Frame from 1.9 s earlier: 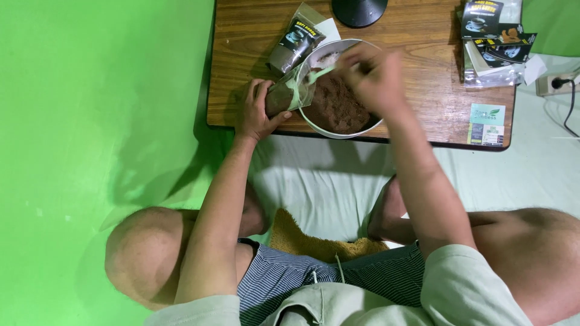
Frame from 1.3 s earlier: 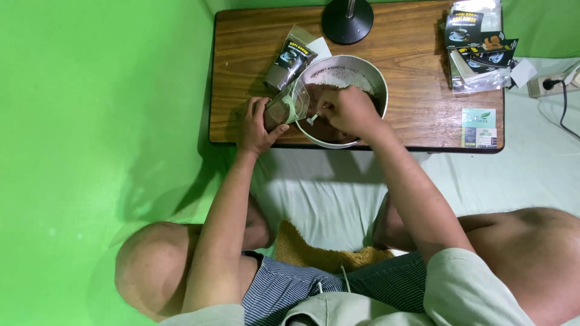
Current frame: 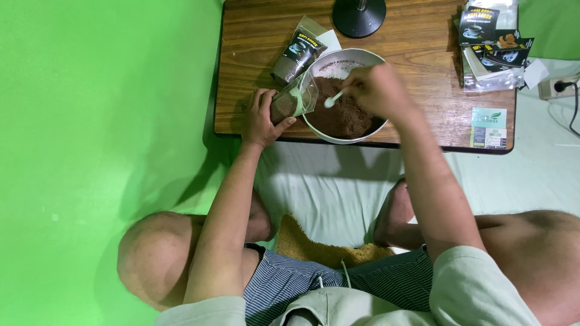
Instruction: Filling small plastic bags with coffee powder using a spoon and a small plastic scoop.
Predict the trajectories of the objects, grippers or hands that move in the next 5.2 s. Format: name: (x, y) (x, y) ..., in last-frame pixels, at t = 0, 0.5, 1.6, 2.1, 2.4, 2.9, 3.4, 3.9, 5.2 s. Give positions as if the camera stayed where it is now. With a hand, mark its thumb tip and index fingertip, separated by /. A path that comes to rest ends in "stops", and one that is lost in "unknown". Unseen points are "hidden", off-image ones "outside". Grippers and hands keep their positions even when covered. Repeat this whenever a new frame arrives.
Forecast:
small pale green plastic spoon: (337, 96) (346, 82) (339, 91) (347, 81) (338, 77) (343, 79) (339, 87) (320, 83) (335, 72)
right hand: (349, 91)/(345, 89) (362, 76)/(361, 73) (350, 85)/(348, 83) (363, 71)/(359, 70) (355, 67)/(353, 64) (364, 72)/(354, 67) (354, 81)/(350, 79) (338, 84)/(333, 84) (349, 67)/(344, 67)

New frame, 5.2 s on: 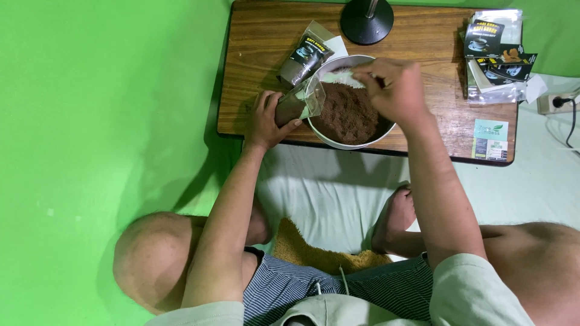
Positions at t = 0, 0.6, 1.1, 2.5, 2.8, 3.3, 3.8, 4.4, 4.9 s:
small pale green plastic spoon: (345, 77) (345, 90) (330, 88) (348, 83) (329, 106) (340, 82) (348, 84) (346, 91) (335, 88)
right hand: (360, 72)/(355, 72) (363, 86)/(358, 83) (347, 90)/(342, 87) (364, 81)/(360, 76) (340, 107)/(338, 104) (358, 80)/(353, 75) (363, 80)/(358, 79) (362, 89)/(356, 86) (348, 84)/(345, 81)

